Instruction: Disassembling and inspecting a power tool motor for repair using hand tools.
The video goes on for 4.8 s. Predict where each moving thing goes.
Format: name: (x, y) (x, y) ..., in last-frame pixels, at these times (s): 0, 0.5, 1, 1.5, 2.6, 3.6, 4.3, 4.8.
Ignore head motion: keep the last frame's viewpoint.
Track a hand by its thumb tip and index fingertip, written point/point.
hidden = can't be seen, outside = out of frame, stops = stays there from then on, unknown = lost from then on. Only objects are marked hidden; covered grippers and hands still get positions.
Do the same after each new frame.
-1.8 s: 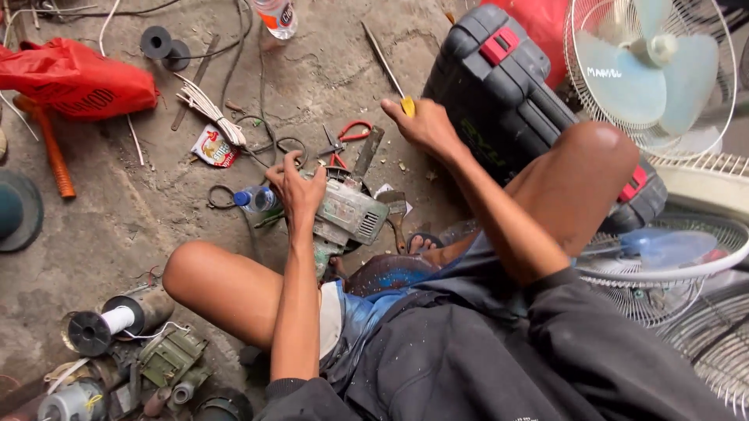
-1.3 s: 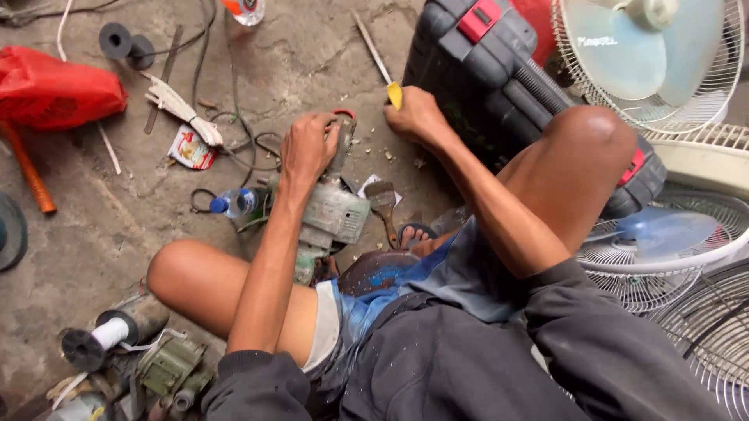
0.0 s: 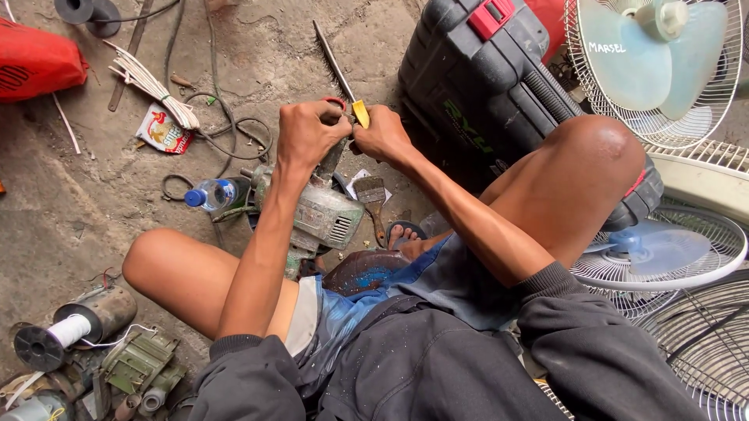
left hand: (347, 117)/(345, 113) (333, 120)/(341, 116) (343, 111)/(349, 108) (342, 121)/(349, 117) (336, 114)/(337, 115) (337, 140)/(339, 125) (344, 164)/(346, 124) (351, 169)/(349, 127)
right hand: (353, 134)/(351, 137) (355, 134)/(352, 133) (355, 135)/(353, 132) (354, 134)/(353, 130) (348, 137)/(348, 136) (344, 134)/(359, 132) (338, 134)/(357, 130) (338, 139)/(351, 132)

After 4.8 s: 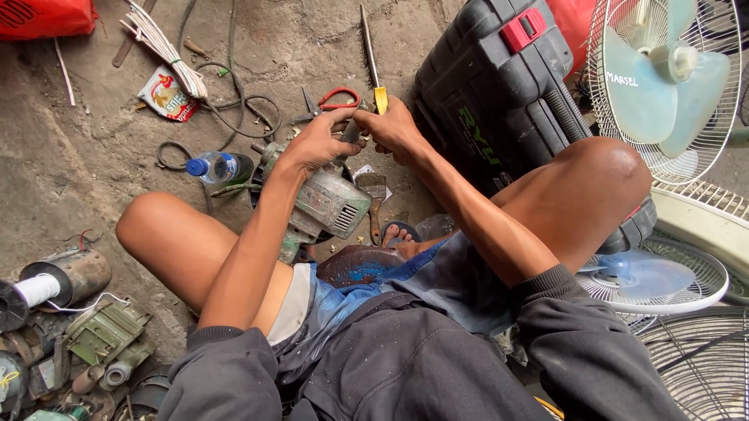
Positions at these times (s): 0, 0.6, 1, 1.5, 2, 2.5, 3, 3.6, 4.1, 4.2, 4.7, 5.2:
yellow-handled wire brush: (376, 77) (373, 78) (377, 74) (378, 74) (381, 73) (377, 71) (373, 74) (374, 75) (366, 98) (365, 104) (381, 125) (407, 148)
flat dark metal bar: (349, 136) (347, 142) (347, 139) (349, 132) (347, 137) (344, 132) (347, 129) (352, 121) (349, 127) (349, 127) (310, 118) (319, 104)
left hand: (361, 153)/(365, 112) (354, 128)/(361, 109) (351, 118)/(356, 111) (344, 143)/(359, 107) (344, 143)/(359, 114) (341, 140)/(356, 111) (342, 143)/(357, 113) (356, 146)/(350, 118) (351, 152)/(344, 139) (352, 150)/(343, 140) (325, 136)/(310, 122) (330, 113)/(320, 116)
right hand: (354, 121)/(367, 116) (358, 120)/(369, 117) (354, 118)/(370, 115) (362, 121)/(372, 115) (357, 120)/(371, 112) (357, 114)/(367, 107) (363, 119)/(370, 114) (364, 117)/(367, 111) (364, 126)/(375, 136) (363, 123)/(380, 135) (393, 140)/(403, 137) (329, 128)/(333, 120)

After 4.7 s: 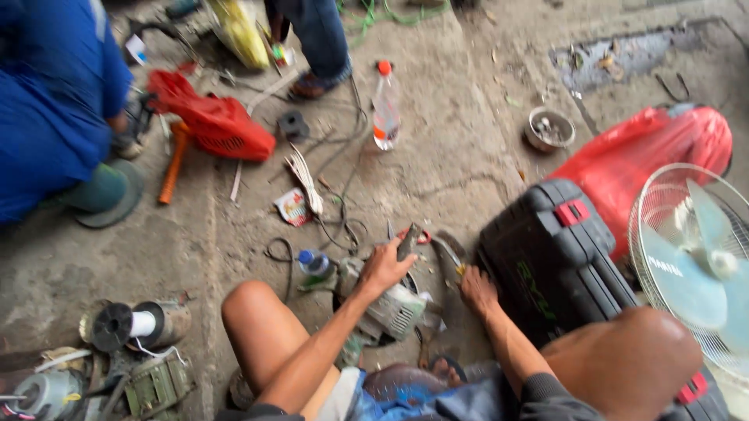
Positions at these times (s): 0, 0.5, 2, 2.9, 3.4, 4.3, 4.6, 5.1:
yellow-handled wire brush: (454, 260) (476, 284) stops
left hand: (417, 257)/(405, 245) (423, 241)/(411, 242) (413, 234)/(414, 239) stops
right hand: (460, 275)/(469, 274) (420, 252)/(421, 247) (408, 259)/(407, 252) stops

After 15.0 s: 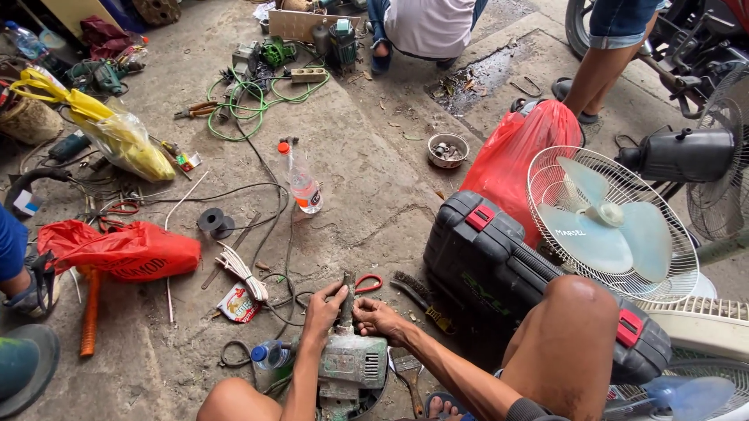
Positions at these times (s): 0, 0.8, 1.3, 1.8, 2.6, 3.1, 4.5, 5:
left hand: (346, 290)/(343, 282) (345, 287)/(342, 279) (347, 287)/(345, 280) (347, 287)/(344, 279) (345, 287)/(343, 272) (353, 310)/(347, 289) (351, 318)/(334, 278) (360, 315)/(340, 279)
right hand: (352, 311)/(355, 311) (353, 308)/(355, 306) (354, 306)/(353, 308) (353, 308)/(356, 312) (358, 295)/(361, 312) (368, 290)/(368, 293) (351, 286)/(338, 273) (359, 299)/(362, 304)

